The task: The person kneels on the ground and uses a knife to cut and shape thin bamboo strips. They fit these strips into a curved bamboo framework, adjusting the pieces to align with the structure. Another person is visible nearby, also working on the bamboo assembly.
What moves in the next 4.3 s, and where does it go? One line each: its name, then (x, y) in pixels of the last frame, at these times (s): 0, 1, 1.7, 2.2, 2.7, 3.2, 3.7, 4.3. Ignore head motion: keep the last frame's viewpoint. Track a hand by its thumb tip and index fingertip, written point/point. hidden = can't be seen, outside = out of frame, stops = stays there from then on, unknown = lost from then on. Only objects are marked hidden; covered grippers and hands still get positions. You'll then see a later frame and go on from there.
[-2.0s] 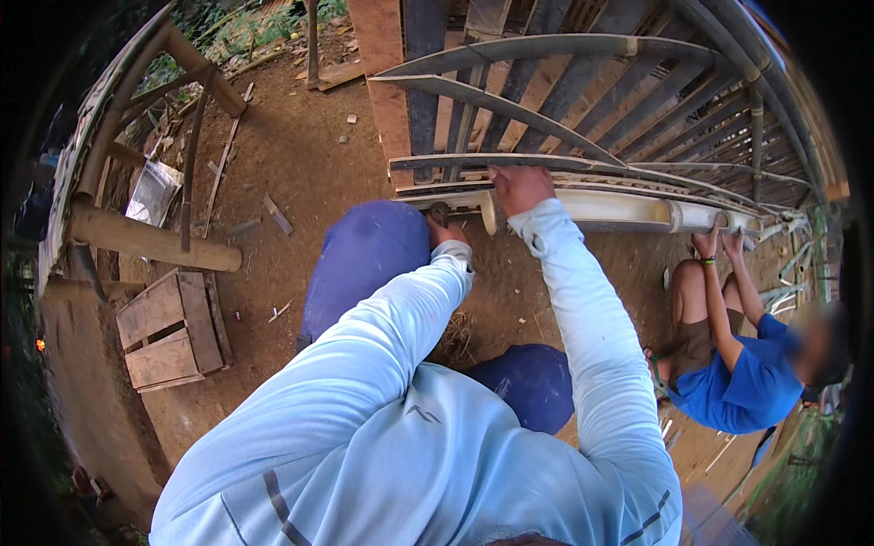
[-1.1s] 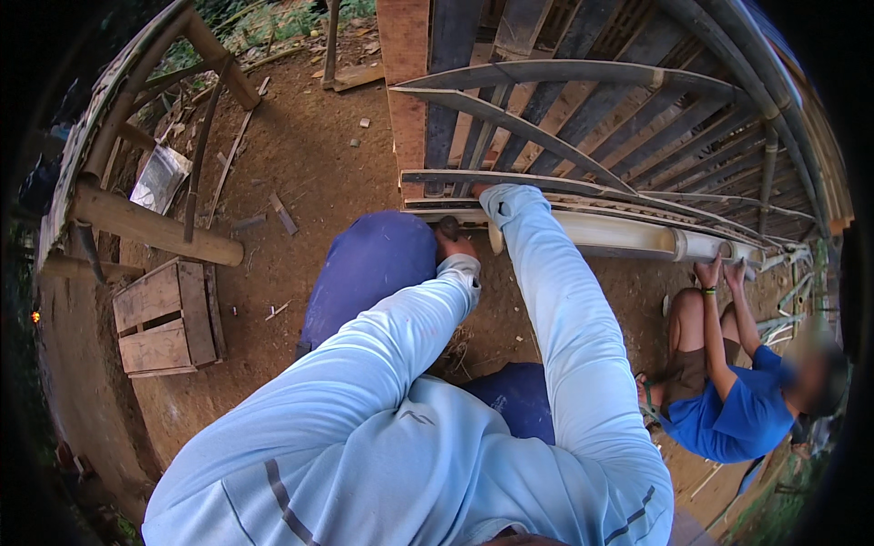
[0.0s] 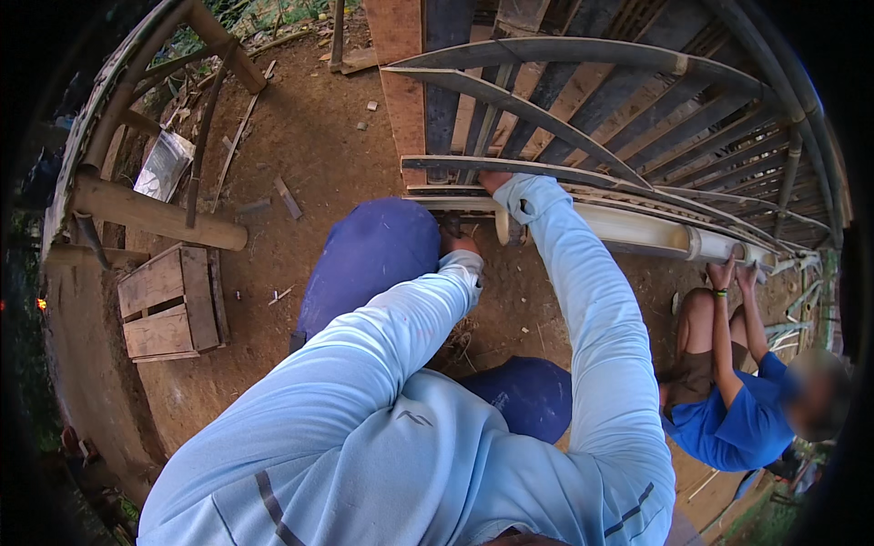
black-handled metal hand tool: (452, 227) (490, 257) (450, 240) (426, 230) hidden hidden hidden hidden
left hand: (455, 229)/(449, 225) (437, 176)/(461, 206) (428, 167)/(440, 190) (417, 158)/(429, 179) (429, 164)/(437, 183) (429, 164)/(432, 177) (432, 165)/(432, 171) (408, 145)/(416, 153)
right hand: (491, 200)/(491, 195) (491, 188)/(494, 185) (495, 190)/(494, 169) (455, 208)/(439, 216) (424, 192)/(426, 189) (426, 195)/(425, 189) (430, 201)/(431, 197) (418, 197)/(419, 199)

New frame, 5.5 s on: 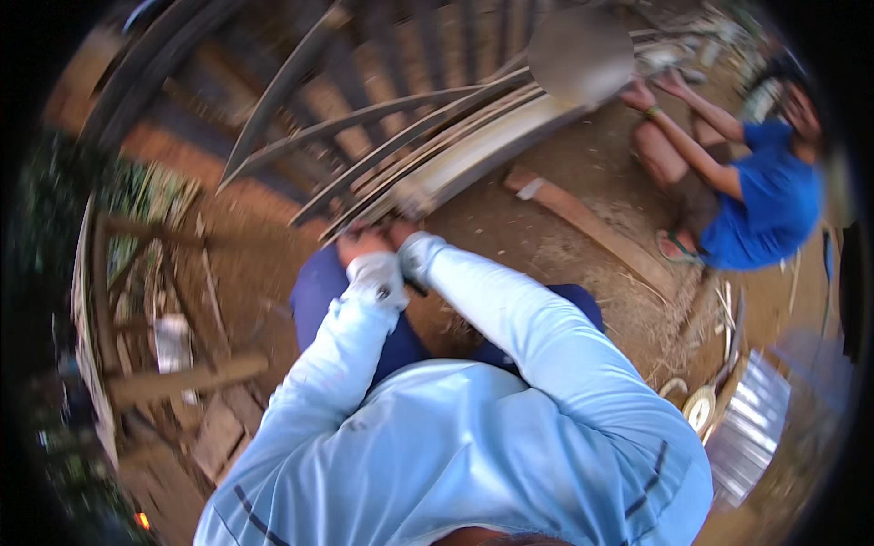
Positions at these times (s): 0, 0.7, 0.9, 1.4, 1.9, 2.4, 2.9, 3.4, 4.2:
black-handled metal hand tool: (407, 280) (403, 282) (387, 276) (383, 280) (357, 234) (359, 233) (387, 274) (384, 271) (390, 290)
left hand: (368, 226)/(364, 220) (353, 226)/(351, 222) (338, 220)/(343, 220) (349, 224)/(355, 229) (367, 225)/(357, 222) (377, 217)/(367, 220) (360, 222)/(349, 221) (358, 222)/(347, 224) (370, 236)/(359, 226)
right hand: (378, 246)/(378, 245) (382, 249)/(383, 247) (385, 249)/(383, 248) (380, 245)/(382, 248) (365, 219)/(373, 218) (352, 209)/(360, 210) (343, 229)/(346, 226) (336, 230)/(335, 217) (352, 230)/(356, 227)

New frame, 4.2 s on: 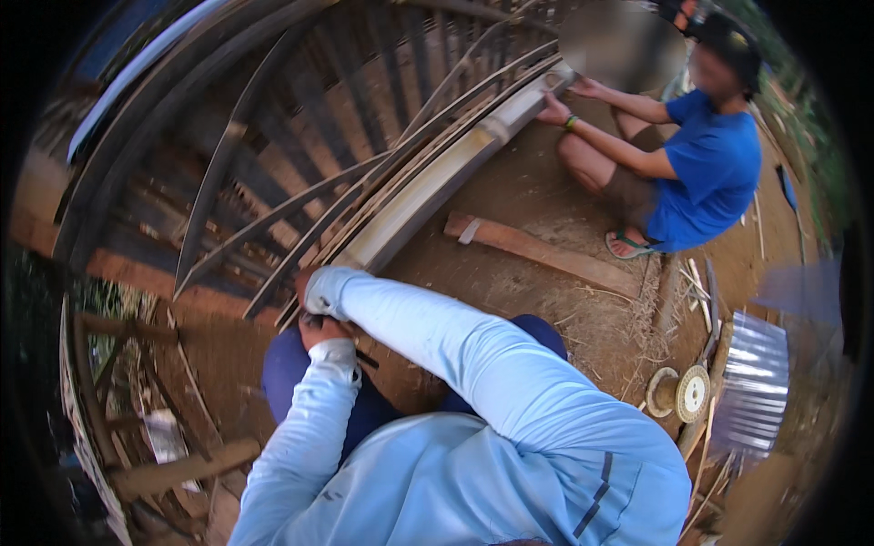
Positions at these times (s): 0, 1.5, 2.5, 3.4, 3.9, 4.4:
black-handled metal hand tool: (356, 352) (348, 352) (333, 343) (337, 339) stops
left hand: (330, 302)/(318, 294) (318, 305)/(317, 307) (301, 295)/(306, 296) (294, 290)/(297, 291) stops

